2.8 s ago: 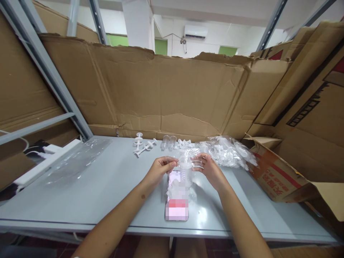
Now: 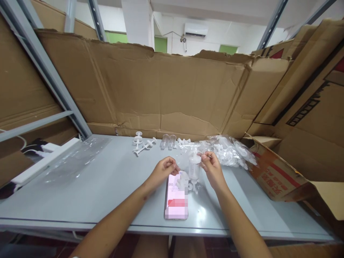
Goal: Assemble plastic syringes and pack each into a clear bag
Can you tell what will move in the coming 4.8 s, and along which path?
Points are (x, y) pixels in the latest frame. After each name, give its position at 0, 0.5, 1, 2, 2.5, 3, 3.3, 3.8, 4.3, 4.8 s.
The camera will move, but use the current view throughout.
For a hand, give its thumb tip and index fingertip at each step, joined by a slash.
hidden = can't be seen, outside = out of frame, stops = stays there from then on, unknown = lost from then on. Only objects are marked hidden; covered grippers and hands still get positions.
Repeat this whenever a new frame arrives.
clear bag with assembled syringe: (189, 171) (192, 169) (193, 167) (234, 141) (226, 147) (217, 149) (210, 151) (209, 147) stops
empty clear plastic bags: (76, 161) (76, 161) (76, 161) (76, 161) (80, 156) (103, 155) (114, 150) (112, 153) stops
left hand: (178, 165)/(178, 167) (183, 176)/(181, 174) (182, 169)/(178, 171) (152, 151)/(154, 147) (87, 165)/(81, 161) (105, 168)/(102, 162) (122, 163)/(118, 156) (142, 155)/(145, 150) (145, 154)/(147, 155) (147, 150)/(150, 152)
right hand: (203, 155)/(205, 157) (207, 154)/(208, 158) (209, 152)/(210, 156) (237, 146)/(247, 144) (243, 148)/(251, 144) (224, 150)/(224, 147) (215, 152)/(216, 149) (201, 161)/(198, 153) (208, 157)/(205, 149) (205, 158)/(203, 149)

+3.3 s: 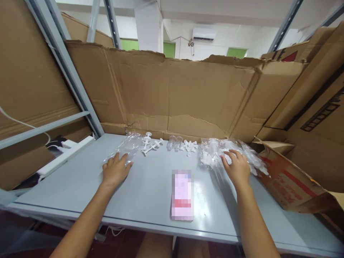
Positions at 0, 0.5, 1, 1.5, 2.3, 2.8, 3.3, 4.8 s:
white syringe plunger: (153, 146) (153, 146) (156, 144) (152, 143) (204, 166) (208, 168) (211, 170) (206, 166)
clear syringe barrel: (178, 143) (178, 143) (178, 143) (178, 143) (178, 143) (178, 143) (178, 143) (194, 142)
left hand: (132, 161)/(128, 155) (150, 155)/(152, 151) (152, 154)/(154, 156) (155, 151)/(157, 153) (193, 170)/(195, 172) (190, 158)/(194, 154) (185, 154)/(186, 150) (192, 149)/(191, 148)
right hand: (222, 156)/(223, 153) (207, 164)/(205, 156) (215, 160)/(212, 153) (212, 161)/(210, 152) (204, 161)/(199, 156) (201, 163)/(201, 158) (202, 163)/(205, 158) (206, 161)/(206, 155)

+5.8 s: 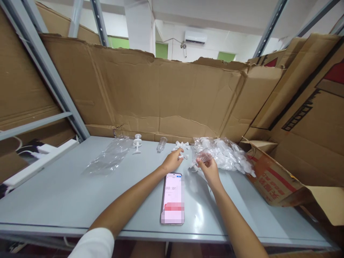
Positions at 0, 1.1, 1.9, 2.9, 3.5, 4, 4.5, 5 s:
clear syringe barrel: (204, 158) (192, 165) (191, 164) (191, 163) (190, 163) (187, 167) (187, 166) (189, 163)
small white nozzle cap: (181, 155) (177, 168) (177, 168) (175, 167) (173, 166) (174, 168) stops
left hand: (182, 159)/(185, 153) (179, 169)/(177, 166) (180, 171)/(178, 168) (178, 170)/(179, 167) (178, 169)/(179, 165) (175, 163)/(175, 168) (177, 165)/(175, 168) (178, 172)/(178, 169)
right hand: (197, 159)/(200, 155) (189, 171)/(191, 160) (190, 170)/(188, 159) (190, 166)/(189, 161) (189, 166)/(188, 162) (185, 173)/(186, 160) (185, 172)/(186, 159) (187, 166)/(186, 166)

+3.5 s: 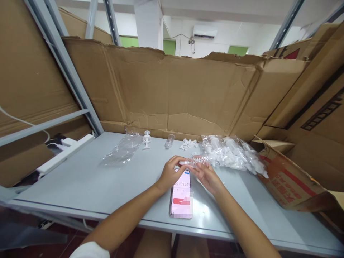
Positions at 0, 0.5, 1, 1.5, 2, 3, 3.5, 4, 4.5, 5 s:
right hand: (199, 163)/(197, 159) (194, 169)/(195, 157) (194, 169)/(195, 157) (197, 163)/(195, 163) (197, 161)/(196, 163) (199, 161)/(196, 163) (197, 162)/(196, 160) (198, 165)/(199, 158) (199, 165)/(199, 157) (200, 161)/(197, 163)

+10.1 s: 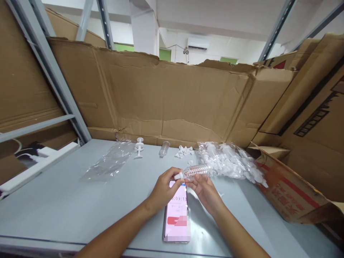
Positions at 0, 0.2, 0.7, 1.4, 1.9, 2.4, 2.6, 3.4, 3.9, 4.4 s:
small white nozzle cap: (179, 176) (179, 176) (178, 174) (179, 176) (178, 175) (179, 180) stops
left hand: (182, 180)/(183, 175) (182, 179)/(184, 174) (182, 177)/(184, 175) (181, 181)/(183, 172) (180, 176)/(182, 172) (182, 182)/(179, 183) (182, 187)/(182, 186) (183, 187)/(181, 186) (182, 178)/(179, 181) (183, 176)/(180, 181)

